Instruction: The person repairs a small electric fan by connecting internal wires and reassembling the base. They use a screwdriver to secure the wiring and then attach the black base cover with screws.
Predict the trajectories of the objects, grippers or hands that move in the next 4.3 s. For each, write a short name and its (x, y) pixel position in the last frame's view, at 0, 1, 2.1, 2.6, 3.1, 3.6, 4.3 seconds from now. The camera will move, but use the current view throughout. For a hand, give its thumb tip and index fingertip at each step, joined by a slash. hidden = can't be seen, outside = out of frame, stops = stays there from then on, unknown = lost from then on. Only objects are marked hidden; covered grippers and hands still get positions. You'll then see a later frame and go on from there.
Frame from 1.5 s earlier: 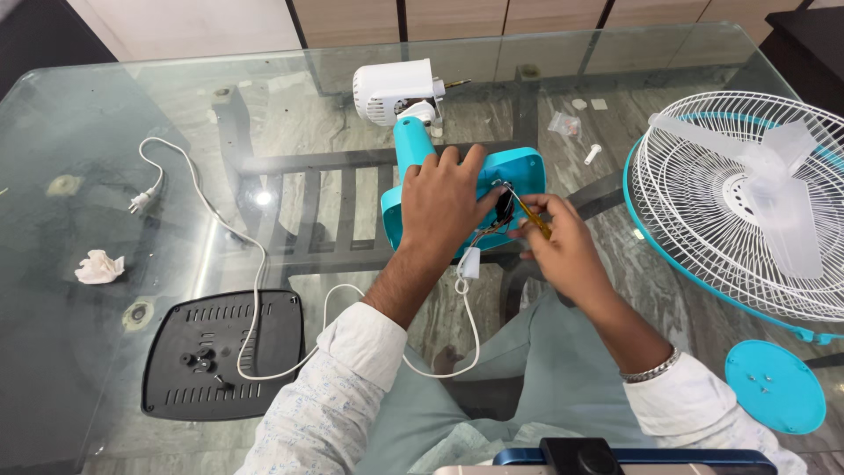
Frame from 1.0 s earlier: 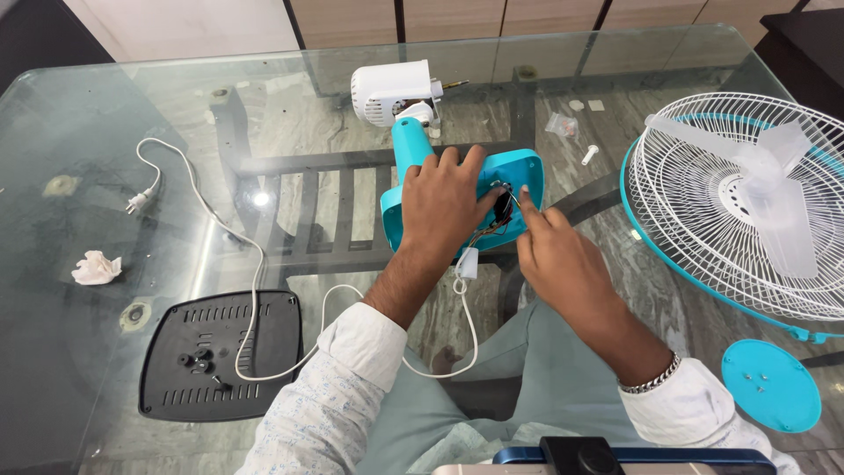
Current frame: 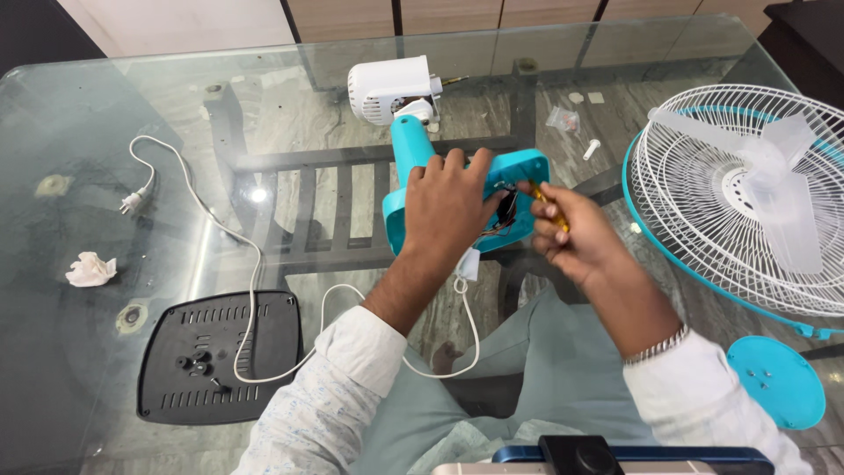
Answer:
yellow screwdriver: (549, 207) (553, 222) (538, 219) (534, 227) (536, 226) (538, 225) (530, 224)
right hand: (544, 184)/(523, 189) (544, 226)/(540, 206) (541, 224)/(528, 202) (528, 239)/(540, 221) (529, 231)/(531, 210) (544, 216)/(530, 219) (528, 236)/(529, 211)

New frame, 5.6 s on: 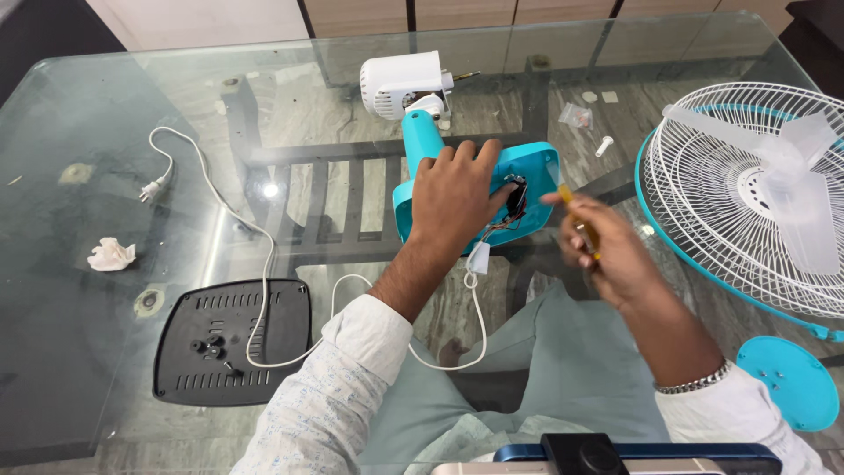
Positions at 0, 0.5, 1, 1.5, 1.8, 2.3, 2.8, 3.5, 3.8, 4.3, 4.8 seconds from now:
yellow screwdriver: (578, 218) (570, 192) (565, 202) (560, 213) stops
teal fan base with white motor: (466, 177) (465, 182) (460, 184) (455, 185) (450, 183) stops
white cylindrical capacitor: (479, 257) (479, 257) (479, 257) (479, 257) (479, 257) (477, 267) (463, 244) (468, 226) (467, 227) (462, 232) (456, 223)
white power cord with plug: (265, 286) (265, 286) (265, 286) (265, 286) (265, 286) (265, 286) (260, 325) (268, 315) (266, 301) (262, 300) (258, 303)
left hand: (511, 189)/(489, 151) (439, 201)/(400, 145) (399, 227)/(387, 203) (392, 223)/(380, 196) (400, 239)/(363, 205) (469, 326)/(449, 274) (452, 289)/(434, 250) (422, 241)/(425, 225) (399, 239)/(413, 216) (417, 230)/(415, 205) (456, 265)/(449, 212)
right hand: (579, 205)/(548, 200) (563, 198)/(571, 184) (498, 208)/(539, 162) (492, 204)/(530, 167) (503, 213)/(548, 189) (474, 282)/(467, 251) (471, 260)/(472, 229) (466, 244)/(472, 214) (469, 246)/(464, 228) (464, 251)/(476, 210) (461, 238)/(479, 220)

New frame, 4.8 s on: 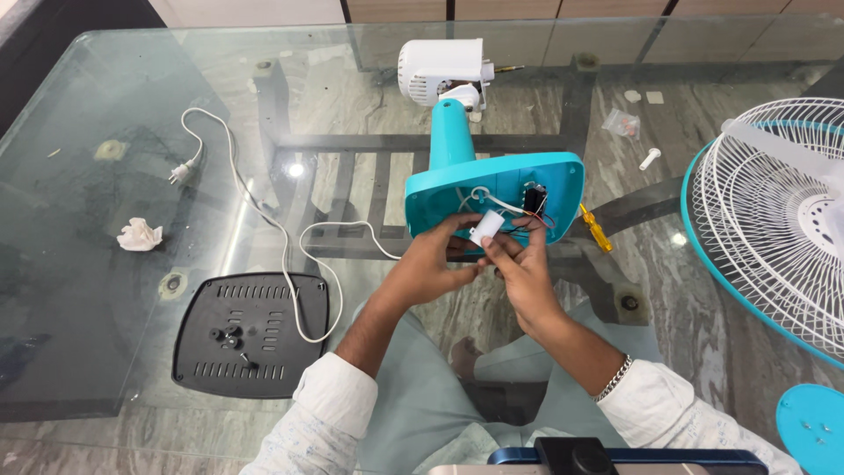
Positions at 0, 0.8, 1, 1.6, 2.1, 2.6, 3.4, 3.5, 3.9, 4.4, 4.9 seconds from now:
left hand: (483, 270)/(479, 215) (477, 237)/(471, 220) (483, 237)/(475, 217) (474, 221)/(473, 202) (472, 212)/(472, 198) (426, 251)/(423, 244) (310, 296)/(317, 289) (312, 297)/(320, 289) (313, 286)/(310, 273) (389, 271)/(385, 248) (472, 224)/(459, 204)
right hand: (489, 243)/(509, 225) (494, 241)/(497, 215) (486, 233)/(493, 209) (495, 223)/(502, 201) stops

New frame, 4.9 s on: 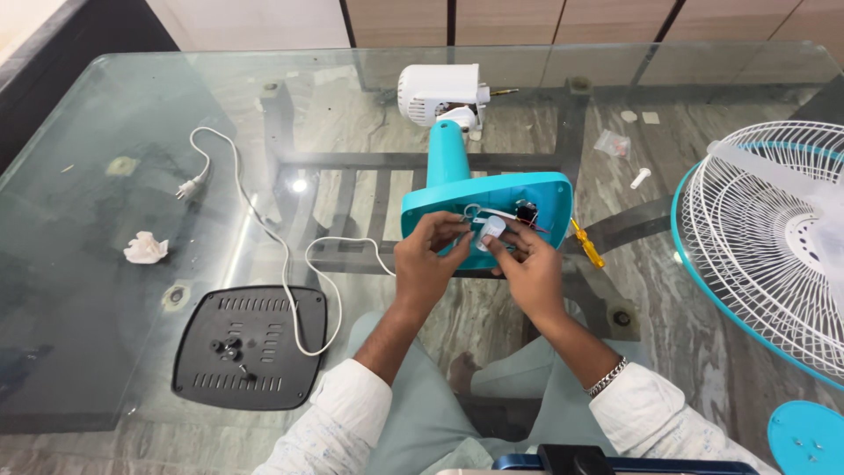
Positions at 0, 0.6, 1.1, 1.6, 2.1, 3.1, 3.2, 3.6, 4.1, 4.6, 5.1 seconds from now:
white cylindrical capacitor: (492, 231) (483, 233) (483, 235) (484, 229) (484, 228) (476, 237) (476, 237) (476, 237) (466, 251) (469, 249) (473, 256)
left hand: (469, 238)/(457, 219) (457, 247)/(438, 233) (463, 248)/(450, 241) (468, 244)/(459, 243) (468, 245)/(455, 248) (477, 259)/(457, 255) (479, 265)/(463, 255) (477, 267)/(453, 224) (468, 268)/(466, 243) (470, 262)/(462, 238) (472, 270)/(466, 255)
right hand: (488, 239)/(496, 219) (482, 260)/(486, 239) (481, 250)/(488, 225) (492, 241)/(493, 218) (487, 250)/(496, 223) (498, 265)/(487, 246) (494, 264)/(488, 250) (539, 235)/(537, 219) (514, 264)/(509, 261) (496, 255)/(496, 246) (490, 242)/(495, 219)

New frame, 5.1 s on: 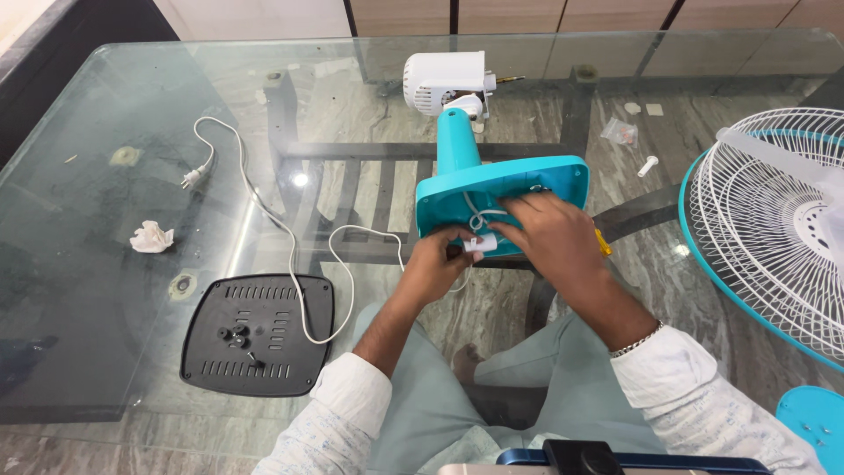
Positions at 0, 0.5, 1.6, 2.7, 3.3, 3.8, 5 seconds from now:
white cylindrical capacitor: (480, 243) (486, 230) (482, 225) (487, 220) (484, 223) (485, 221) (483, 214)
left hand: (479, 257)/(473, 242) (483, 243)/(485, 230) (484, 230)/(479, 210) (483, 218)/(480, 202) (484, 224)/(481, 206) (485, 221)/(484, 203) (484, 219)/(486, 201)
right hand: (497, 227)/(503, 204) (523, 222)/(532, 214) (507, 207)/(507, 201) (499, 236)/(499, 224) (490, 226)/(509, 228) (492, 223)/(494, 220) (492, 215)/(498, 210)

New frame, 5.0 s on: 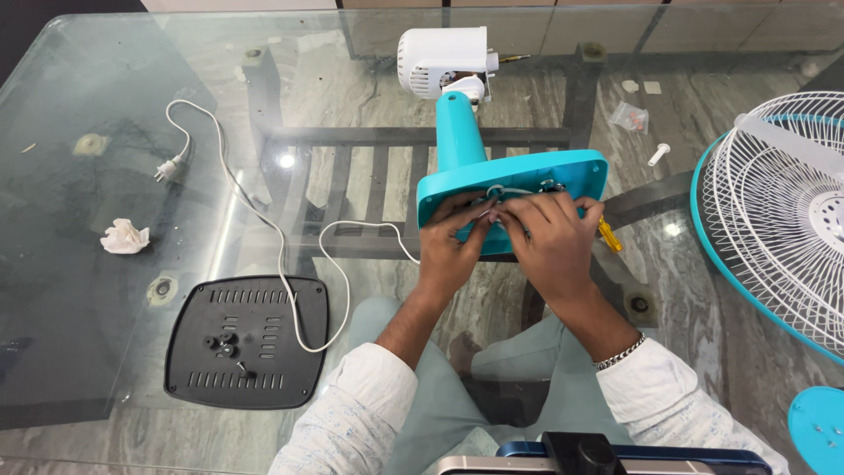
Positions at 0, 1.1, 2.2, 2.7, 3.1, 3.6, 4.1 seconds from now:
right hand: (500, 214)/(506, 209) (502, 213)/(510, 206) (499, 210)/(514, 210) (500, 212)/(513, 208) (575, 206)/(591, 207) (600, 233)/(610, 219) (602, 234)/(611, 209)

